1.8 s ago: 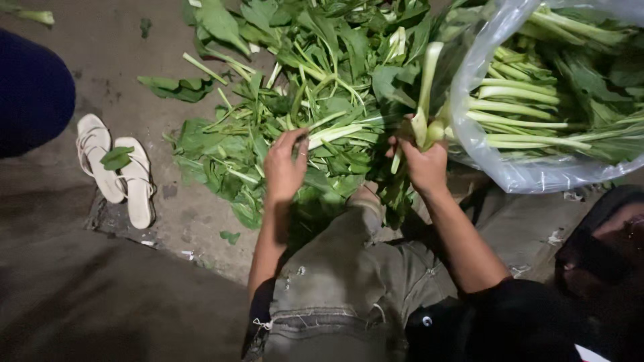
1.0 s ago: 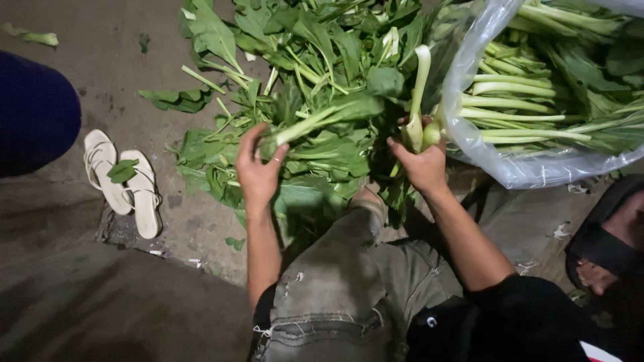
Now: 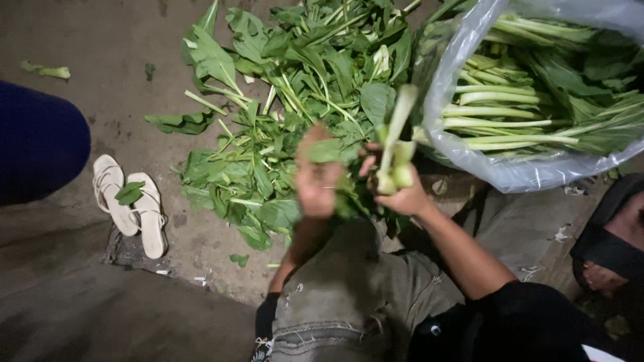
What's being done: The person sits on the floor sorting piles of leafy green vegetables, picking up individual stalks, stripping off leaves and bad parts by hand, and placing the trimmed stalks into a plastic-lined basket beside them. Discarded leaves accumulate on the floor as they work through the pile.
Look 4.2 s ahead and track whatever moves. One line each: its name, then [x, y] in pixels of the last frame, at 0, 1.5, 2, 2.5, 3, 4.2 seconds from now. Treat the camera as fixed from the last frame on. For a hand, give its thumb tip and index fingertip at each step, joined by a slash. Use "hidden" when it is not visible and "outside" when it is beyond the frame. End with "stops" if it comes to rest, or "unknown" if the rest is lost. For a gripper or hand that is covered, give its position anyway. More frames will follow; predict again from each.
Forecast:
clear plastic bag of greens: [533, 93] [533, 93] [533, 93] [533, 93] [535, 101] [607, 84]
thick bunch of leafy stalks: [394, 166] outside hidden [602, 148] outside hidden
left hand: [313, 155]/[309, 127] [399, 229]/[390, 183] unknown
right hand: [370, 196]/[376, 152] outside unknown

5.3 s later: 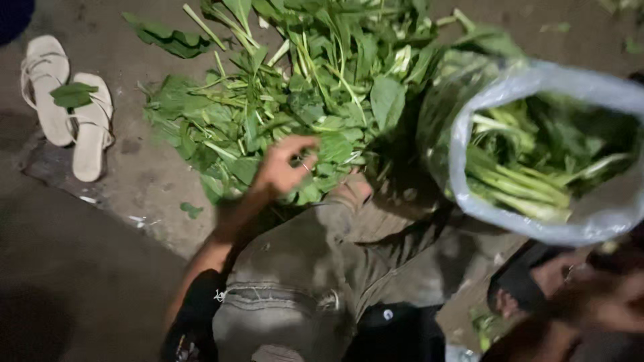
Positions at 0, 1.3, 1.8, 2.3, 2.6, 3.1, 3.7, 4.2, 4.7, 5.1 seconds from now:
clear plastic bag of greens: [538, 146] [504, 155] stops
bunch of green stalks: hidden hidden hidden [264, 87] [283, 103] [255, 105] [267, 145] [253, 153] [260, 153] [259, 152]
left hand: [314, 160]/[315, 143] [274, 119]/[274, 108] [289, 94]/[290, 69] [260, 96]/[249, 83] [250, 101]/[240, 95] [284, 120]/[271, 109] [278, 133]/[269, 141] [249, 126]/[242, 104] [255, 124]/[253, 105] [253, 126]/[249, 107]
right hand: [592, 262]/[610, 255] [282, 209]/[270, 192] [316, 128]/[325, 120] [331, 134]/[324, 119] [372, 143]/[371, 138] [360, 159]/[370, 145] [357, 142]/[360, 132] [360, 101]/[407, 82] [314, 127]/[319, 112] [360, 65]/[418, 57]

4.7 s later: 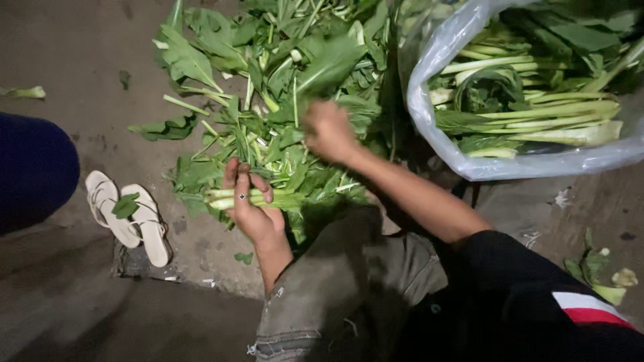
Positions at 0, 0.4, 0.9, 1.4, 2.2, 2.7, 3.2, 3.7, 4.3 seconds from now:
bunch of green stalks: [260, 199] [259, 198] [246, 206] [188, 266] [285, 195] [223, 227] [234, 207] [289, 187] [235, 205]
left hand: [242, 176]/[234, 160] [242, 179]/[233, 163] [221, 188]/[210, 173] [172, 254]/[132, 238] [282, 187]/[276, 154] [183, 224]/[188, 221] [207, 194]/[199, 184] [288, 171]/[288, 153] [239, 179]/[223, 168]
right hand: [310, 142]/[308, 126] [326, 60]/[377, 19] [300, 109]/[307, 59] [342, 173]/[336, 161] [319, 200]/[306, 189] [353, 165]/[352, 157] [386, 137]/[389, 127] [320, 180]/[321, 171] [312, 120]/[306, 96]

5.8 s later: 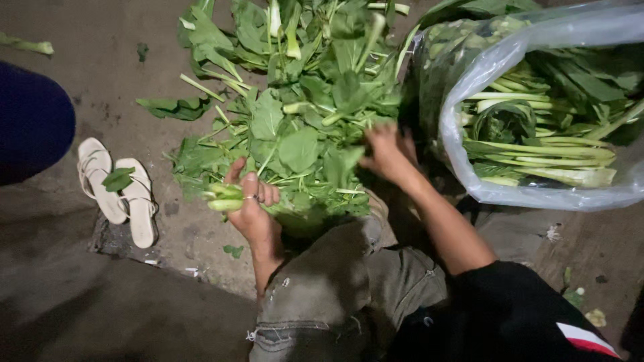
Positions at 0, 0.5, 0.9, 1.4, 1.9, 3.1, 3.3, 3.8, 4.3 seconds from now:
bunch of green stalks: [247, 199] [254, 196] [269, 190] [265, 194] [288, 200] [257, 229] [257, 215] [292, 184] [345, 187]
short thick leafy stalk: [307, 108] [307, 108] [301, 93] [309, 106] [323, 153] hidden hidden hidden hidden
small bok choy stalk: [342, 117] [342, 117] [342, 117] hidden hidden [354, 131] [367, 118] hidden hidden
left hand: [253, 176]/[244, 161] [270, 173]/[258, 157] [288, 172]/[274, 153] [272, 171]/[262, 152] [300, 180]/[280, 152] [253, 256]/[246, 230] [261, 208]/[249, 191] [260, 195]/[282, 150] [287, 216]/[325, 168]
right hand: [360, 162]/[364, 125] [368, 142]/[365, 131] [297, 112]/[296, 91] [312, 120]/[301, 93] [321, 166]/[310, 145] [355, 135]/[348, 119] [372, 129]/[369, 109] [290, 214]/[300, 153] [342, 207]/[346, 164]

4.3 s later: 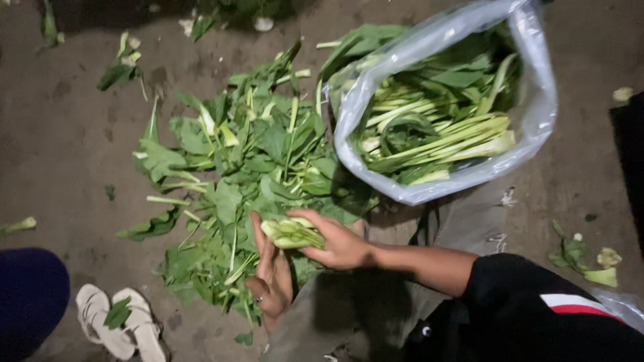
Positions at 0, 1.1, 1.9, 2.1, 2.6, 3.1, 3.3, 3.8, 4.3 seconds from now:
bunch of green stalks: [300, 234] [441, 97] [420, 114] stops
left hand: [244, 284]/[271, 226] [246, 250]/[270, 233] [250, 247]/[270, 234] [251, 248]/[269, 236] [255, 247]/[269, 236] [276, 234]/[286, 226] [287, 222]/[294, 214] [278, 211]/[270, 203] [238, 251]/[221, 261]
right hand: [304, 253]/[290, 215] [419, 132]/[415, 89] [445, 104]/[462, 65] [443, 97]/[468, 74] [500, 84]/[515, 62] [462, 81]/[463, 75] [461, 69]/[457, 62] [313, 240]/[291, 219] [323, 250]/[278, 233]

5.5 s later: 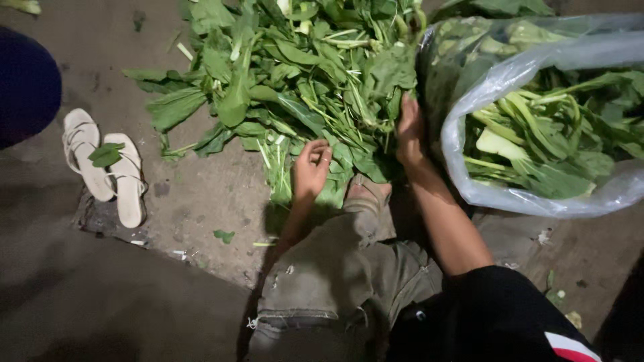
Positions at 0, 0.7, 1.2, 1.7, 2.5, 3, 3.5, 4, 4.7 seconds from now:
small bunch of thin leafy stalks: hidden [284, 132] [270, 158] [222, 169] [293, 159] [330, 145] [352, 136] [139, 112] [253, 105]
left hand: [330, 151]/[327, 142] [275, 126]/[279, 123] [269, 147]/[271, 136] [223, 154]/[217, 143] [300, 151]/[299, 137] [348, 141]/[345, 129] [360, 145]/[368, 120] [84, 87]/[96, 63] [240, 76]/[237, 51]
right hand: [408, 92]/[404, 86] [389, 160]/[399, 147] [362, 167]/[360, 160] [369, 121]/[366, 116] [358, 108]/[360, 89] [384, 162]/[381, 149] [377, 178]/[377, 163] [388, 159]/[390, 141] [365, 153]/[370, 127]

